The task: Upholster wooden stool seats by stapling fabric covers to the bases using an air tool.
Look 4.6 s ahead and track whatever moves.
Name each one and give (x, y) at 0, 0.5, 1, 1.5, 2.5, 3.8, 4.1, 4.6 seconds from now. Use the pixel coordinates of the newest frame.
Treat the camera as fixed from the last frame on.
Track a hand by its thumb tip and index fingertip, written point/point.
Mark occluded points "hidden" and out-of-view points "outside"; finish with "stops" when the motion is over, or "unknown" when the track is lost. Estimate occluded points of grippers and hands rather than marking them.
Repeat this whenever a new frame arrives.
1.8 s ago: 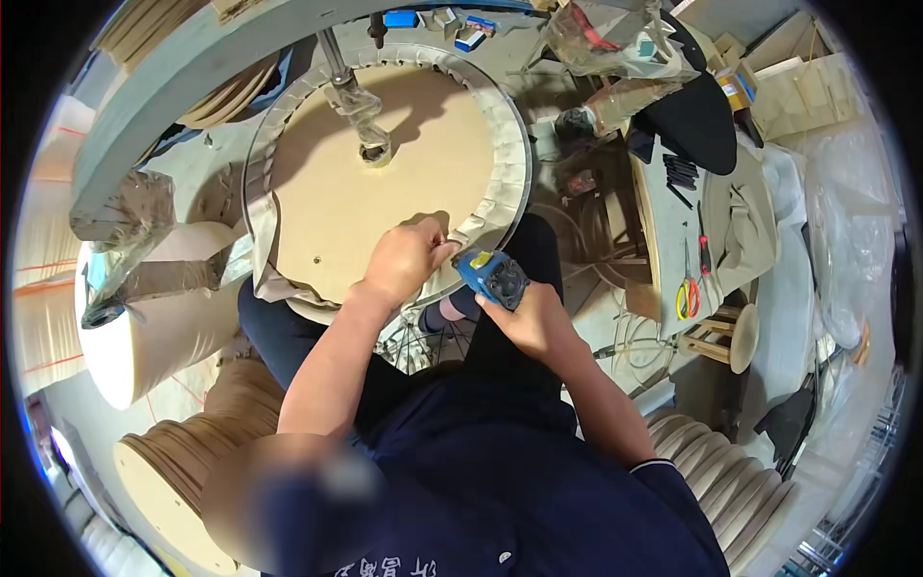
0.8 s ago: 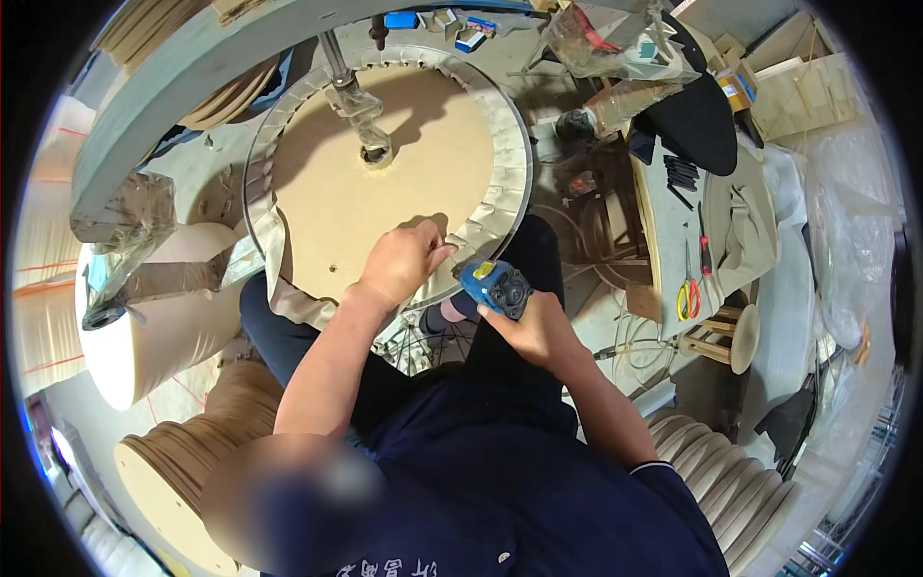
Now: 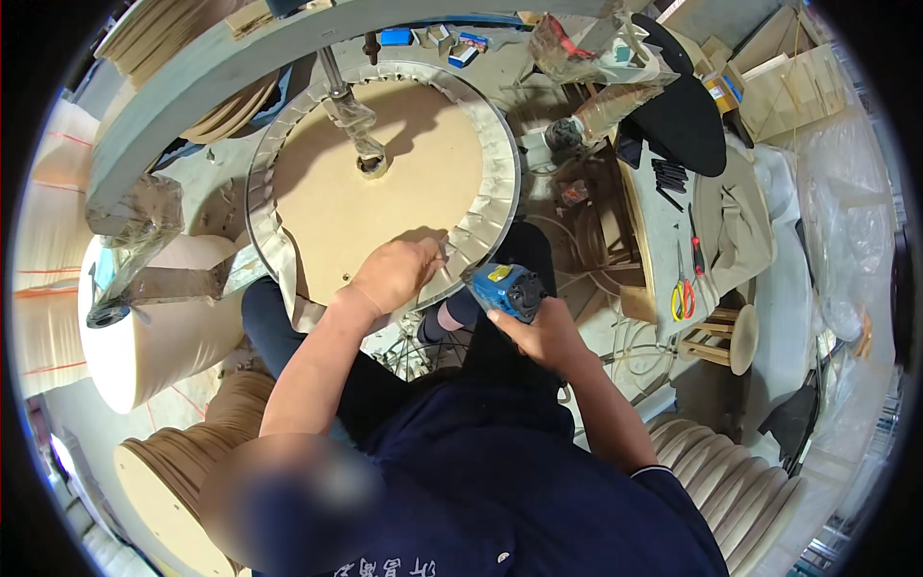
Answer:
blue pneumatic staple gun: (505, 290) (482, 273) (506, 289) (477, 276) (485, 267) (482, 259) (481, 256) (479, 248)
round wooden seat with beige fabric cover: (382, 192) (384, 189) (383, 191) (382, 186) (385, 178) (381, 170) (380, 170) (377, 184)
left hand: (442, 266)/(434, 258) (456, 246)/(436, 245) (442, 272)/(437, 259) (452, 244)/(435, 244) (447, 244)/(435, 240) (451, 236)/(439, 234) (446, 232)/(433, 232) (612, 407)/(627, 389)
right hand: (495, 318)/(502, 307) (473, 298)/(486, 288) (496, 312)/(509, 316) (469, 302)/(486, 286) (472, 298)/(489, 286) (474, 282)/(489, 271) (474, 279)/(486, 270) (474, 267)/(482, 258)

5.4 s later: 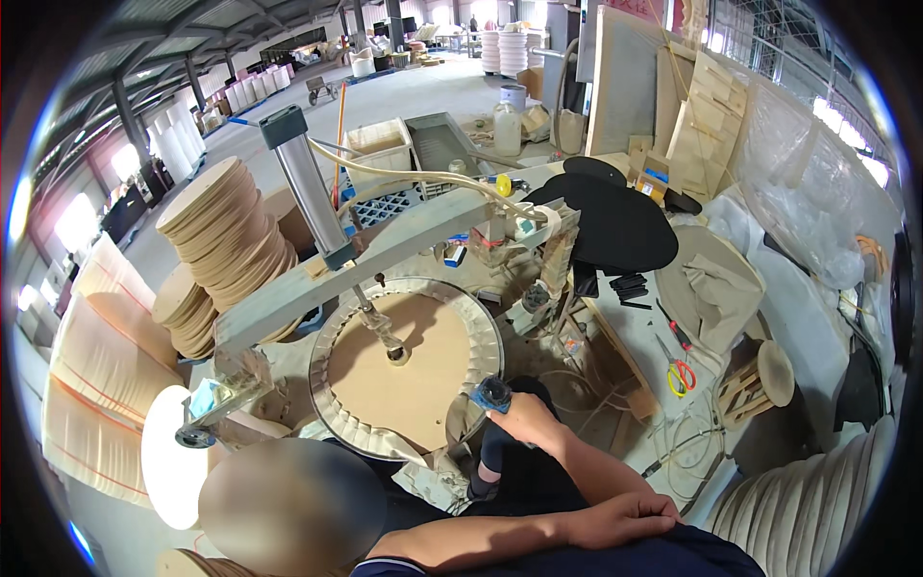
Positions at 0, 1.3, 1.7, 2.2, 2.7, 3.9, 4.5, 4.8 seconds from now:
blue pneumatic staple gun: (492, 395) (511, 392) (502, 394) (503, 395) (505, 399) (523, 406) (504, 426) (496, 419)
left hand: (671, 522)/(668, 530) (640, 484)/(648, 464) (251, 412)/(239, 394) (214, 409)/(207, 367) (216, 399)/(215, 372) (474, 426)/(478, 398) (464, 411)/(457, 411) (468, 405)/(457, 408)
right hand: (489, 415)/(499, 411) (504, 409)/(520, 419) (498, 412)/(509, 414) (497, 414)/(506, 413) (500, 418)/(507, 416) (513, 426)/(519, 421) (496, 443)/(507, 432) (485, 437)/(501, 429)

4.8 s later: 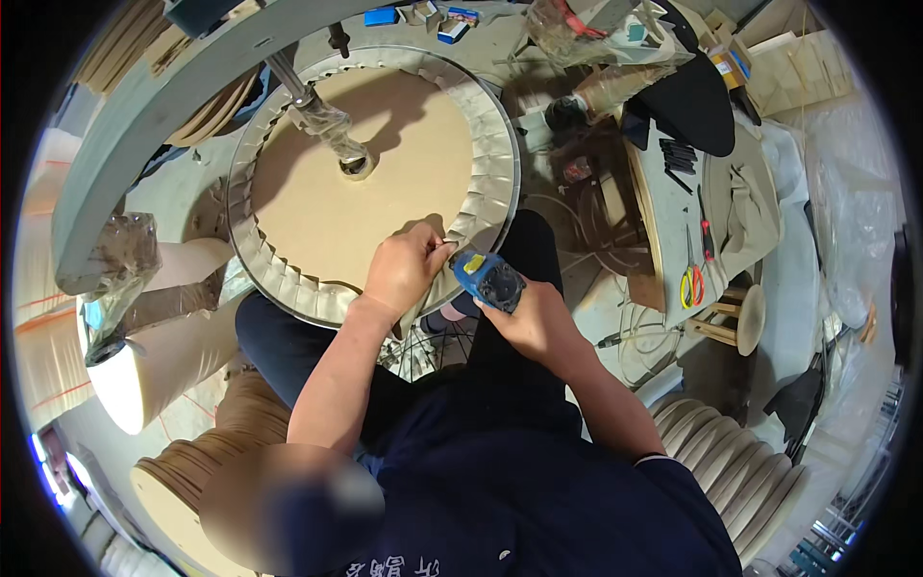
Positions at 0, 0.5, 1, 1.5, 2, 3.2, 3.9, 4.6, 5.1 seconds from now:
blue pneumatic staple gun: (489, 280) (511, 288) (488, 298) (511, 279) (492, 301) (494, 301) (519, 280) (478, 296) (516, 283)
left hand: (451, 247)/(434, 247) (452, 285)/(455, 257) (442, 257)/(426, 256) (457, 267)/(454, 221) (440, 273)/(428, 268) (433, 273)/(425, 269) (452, 272)/(451, 250) (434, 262)/(420, 259) (426, 284)/(442, 263)
right hand: (472, 307)/(492, 291) (500, 311)/(509, 304) (471, 323)/(489, 305) (498, 302)/(508, 289) (482, 329)/(491, 309) (480, 329)/(485, 306) (502, 300)/(516, 310) (463, 321)/(481, 301) (500, 309)/(507, 300)

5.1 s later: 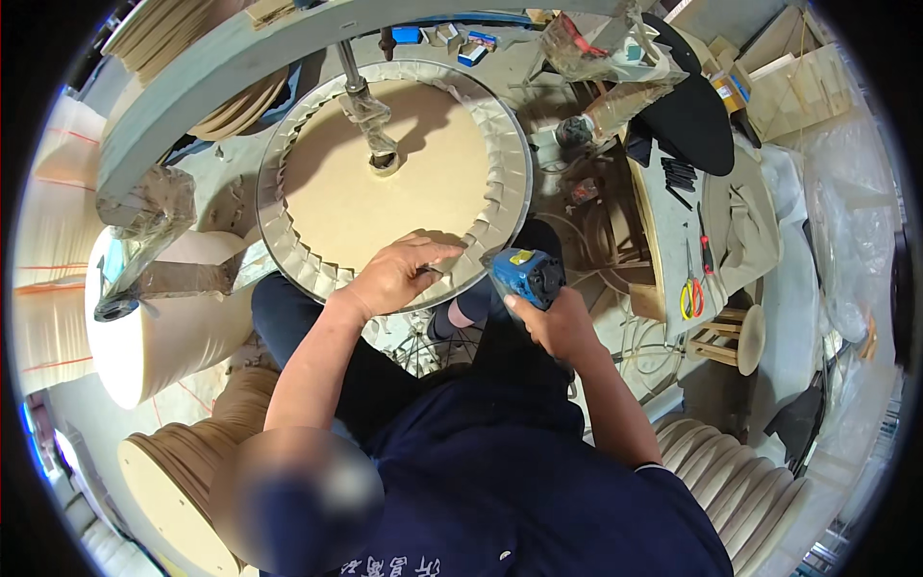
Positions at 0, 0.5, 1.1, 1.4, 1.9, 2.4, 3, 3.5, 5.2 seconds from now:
blue pneumatic staple gun: (526, 277) (492, 291) (521, 275) (615, 284) (683, 268) (670, 229) (671, 239) stops
scissors with yellow and red handles: (689, 287) (689, 287) (689, 287) (689, 287) (689, 287) (689, 287) (687, 292) (684, 320) (455, 282)
left hand: (441, 275)/(458, 256) (439, 261)/(435, 258) (380, 236)/(385, 224) (402, 254)/(404, 239) (442, 258)/(441, 233) (415, 282)/(417, 264) (411, 273)/(411, 266) (426, 293)/(427, 288) (396, 277)/(393, 274)
right hand: (510, 303)/(516, 298) (480, 320)/(488, 302) (506, 290)/(519, 300) (583, 282)/(591, 298) (653, 278)/(667, 266) (661, 245)/(668, 242) (684, 296)/(692, 296) (679, 324)/(686, 323) (472, 300)/(483, 268)

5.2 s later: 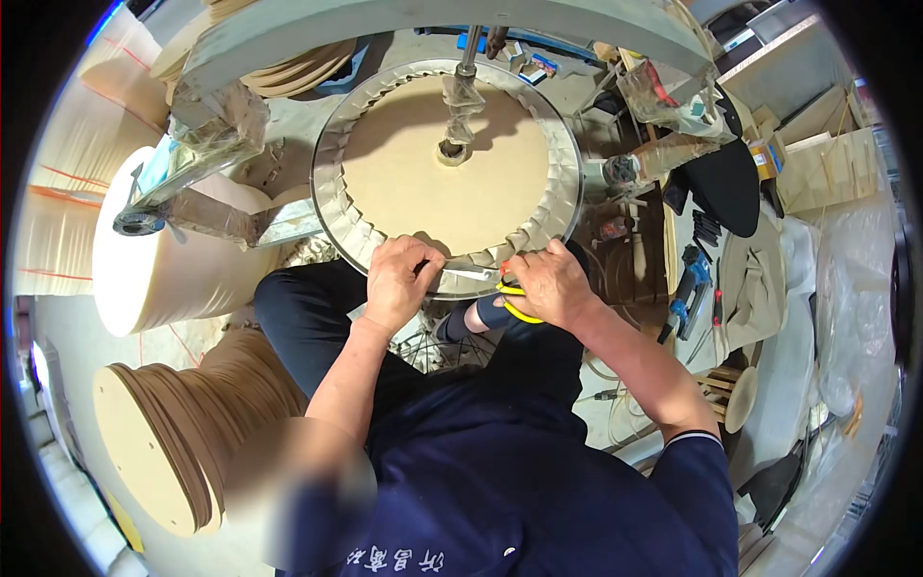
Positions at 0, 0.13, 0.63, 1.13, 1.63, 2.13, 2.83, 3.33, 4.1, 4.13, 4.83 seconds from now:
scissors with yellow and red handles: (496, 281) (498, 282) (511, 279) (524, 276) (521, 277) (509, 281) (480, 287) (470, 288) (441, 289) (438, 289) (421, 282)
narrow beige fabric strip: hidden hidden (456, 240) (479, 234) (480, 223) (468, 206) (449, 185) (390, 169) (292, 160) (292, 159) (234, 161)
left hand: (437, 265)/(434, 261) (440, 261)/(437, 258) (451, 237)/(449, 243) (479, 228)/(477, 235) (482, 214)/(481, 219) (475, 191)/(471, 194) (454, 157)/(454, 158) (374, 137)/(380, 131) (243, 115)/(251, 104) (236, 115)/(245, 103) (160, 124)/(170, 105)
right hand: (503, 304)/(520, 275) (502, 305)/(518, 273) (508, 293)/(521, 268) (519, 295)/(532, 267) (513, 299)/(527, 265) (501, 299)/(517, 270) (470, 306)/(489, 275) (462, 298)/(483, 272) (441, 299)/(459, 273) (437, 299)/(458, 271) (426, 289)/(444, 271)

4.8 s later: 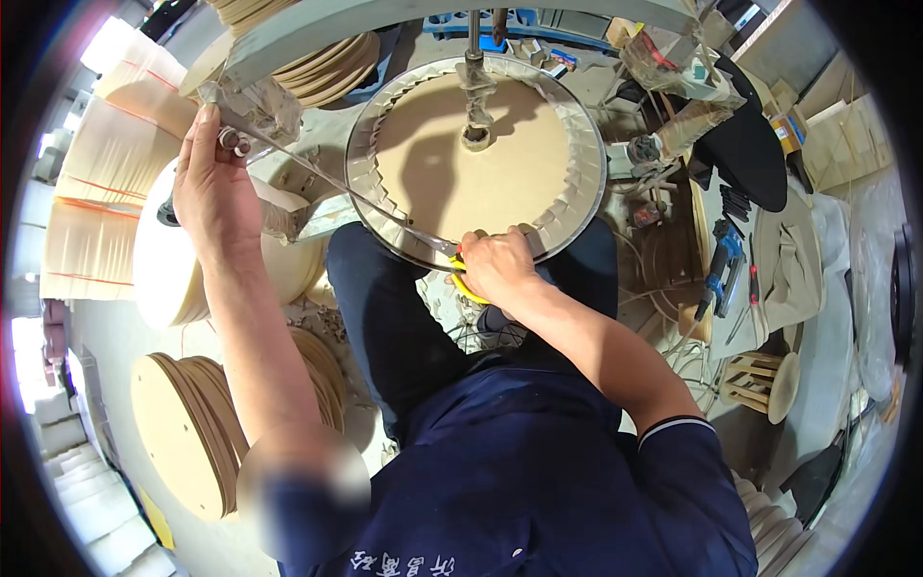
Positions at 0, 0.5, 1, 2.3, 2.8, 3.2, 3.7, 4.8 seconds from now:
scissors with yellow and red handles: (453, 257) (506, 266) (536, 262) (486, 266) (482, 262) (490, 262) (512, 264) (505, 266)
narrow beige fabric strip: (274, 147) (281, 149) (358, 104) (114, 199) (158, 267) hidden hidden hidden
left hand: (207, 115)/(214, 101) (222, 130)/(226, 113) (259, 94)/(301, 44) (56, 232)/(63, 212) (148, 263)/(158, 261) (338, 244)/(334, 220) (444, 247)/(442, 242) (460, 248)/(460, 244)
right hand: (462, 271)/(478, 254) (511, 294)/(527, 258) (536, 283)/(549, 255) (484, 283)/(511, 253) (473, 285)/(502, 258) (485, 285)/(512, 261) (518, 292)/(538, 254) (509, 289)/(525, 257)

